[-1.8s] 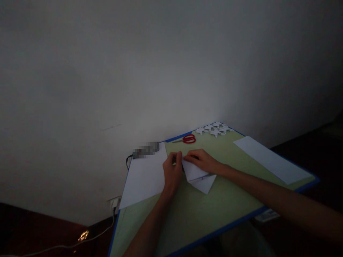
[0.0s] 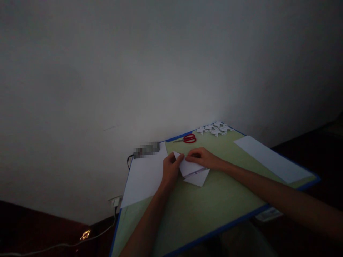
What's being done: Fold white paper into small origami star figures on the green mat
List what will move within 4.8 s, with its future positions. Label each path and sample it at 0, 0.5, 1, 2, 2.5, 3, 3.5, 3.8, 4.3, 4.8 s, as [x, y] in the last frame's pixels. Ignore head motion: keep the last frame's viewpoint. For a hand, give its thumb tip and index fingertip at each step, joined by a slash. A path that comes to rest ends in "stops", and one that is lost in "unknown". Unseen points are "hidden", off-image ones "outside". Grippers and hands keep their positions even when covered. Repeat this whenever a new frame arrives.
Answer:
folded white origami paper: [192, 170] [192, 167] [191, 161] [198, 166] [197, 158] [190, 156] [190, 161] [195, 169] stops
left hand: [184, 155]/[184, 155] [185, 156]/[182, 156] [182, 157]/[179, 158] [188, 165]/[189, 166] [179, 163]/[180, 165] [184, 154]/[182, 157] [182, 153]/[181, 155] [185, 158]/[184, 160] [188, 161]/[188, 161] [186, 160]/[185, 160]
right hand: [185, 159]/[188, 162] [188, 159]/[189, 160] [192, 155]/[190, 153] [192, 160]/[192, 160] [196, 150]/[196, 151] [190, 148]/[190, 149] [190, 153]/[190, 153] [191, 160]/[192, 162] [190, 161]/[191, 162] [194, 162]/[195, 163]

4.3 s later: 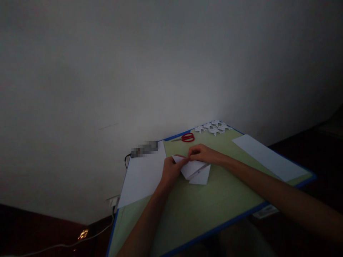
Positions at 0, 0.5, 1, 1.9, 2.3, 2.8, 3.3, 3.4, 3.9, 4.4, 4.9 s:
folded white origami paper: [193, 169] [192, 169] [187, 168] [183, 162] [184, 158] [184, 152] [184, 152] [184, 151] [185, 149] [183, 150] [179, 152]
left hand: [188, 159]/[187, 160] [185, 159]/[184, 159] [182, 159]/[180, 159] [179, 155]/[177, 154] [180, 153]/[176, 150] [186, 159]/[183, 152] [184, 156]/[184, 156] [183, 155]/[183, 155] [186, 154]/[181, 154] [186, 153]/[179, 153] [183, 151]/[180, 152]
right hand: [189, 159]/[190, 160] [193, 160]/[194, 162] [197, 161]/[197, 163] [193, 161]/[186, 155] [190, 161]/[190, 159] [189, 151]/[186, 146] [186, 156]/[183, 143] [188, 149]/[185, 144] [191, 142]/[196, 137] [190, 148]/[187, 146] [189, 154]/[184, 147]

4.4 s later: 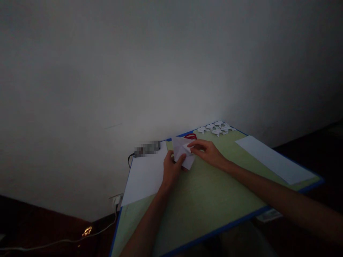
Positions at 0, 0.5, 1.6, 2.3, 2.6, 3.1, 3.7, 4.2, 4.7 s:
folded white origami paper: [184, 151] [180, 153] [186, 158] [187, 158] [183, 158] [182, 158] [185, 158] [185, 158] [185, 161]
right hand: [191, 149]/[188, 147] [190, 156]/[185, 149] [190, 153]/[188, 155] [190, 154]/[189, 156] [188, 157]/[185, 154] [189, 157]/[184, 153] [190, 155]/[189, 156] stops

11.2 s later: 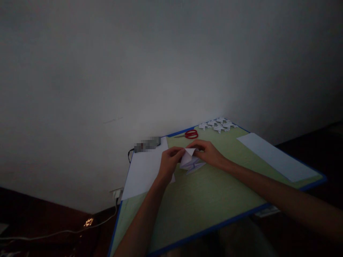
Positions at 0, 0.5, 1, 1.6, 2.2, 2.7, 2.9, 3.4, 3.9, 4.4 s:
left hand: [186, 150]/[186, 152] [181, 150]/[181, 148] [185, 151]/[184, 153] [185, 151]/[186, 152] [189, 154]/[189, 156] [186, 150]/[189, 153] [185, 150]/[189, 152] [187, 154]/[187, 151] [191, 156]/[188, 150] [187, 151]/[185, 152]
right hand: [189, 152]/[186, 149] [190, 154]/[187, 147] [191, 146]/[188, 145] [190, 151]/[188, 150] [190, 154]/[192, 154] [190, 151]/[191, 153] [190, 151]/[191, 152] [189, 150]/[188, 150] [189, 151]/[188, 148] [188, 150]/[190, 151]

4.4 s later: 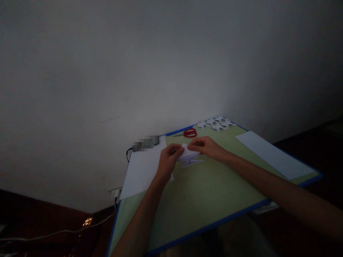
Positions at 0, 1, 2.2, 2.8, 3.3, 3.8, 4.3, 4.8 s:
folded white origami paper: [189, 155] [190, 161] [193, 162] [193, 162] [189, 157] [190, 157] [191, 159] [194, 163]
left hand: [186, 149]/[184, 150] [187, 151]/[186, 155] [189, 151]/[187, 158] [188, 151]/[186, 159] [185, 149]/[183, 145] [186, 149]/[185, 145] [188, 150]/[187, 150] [193, 155]/[190, 156]

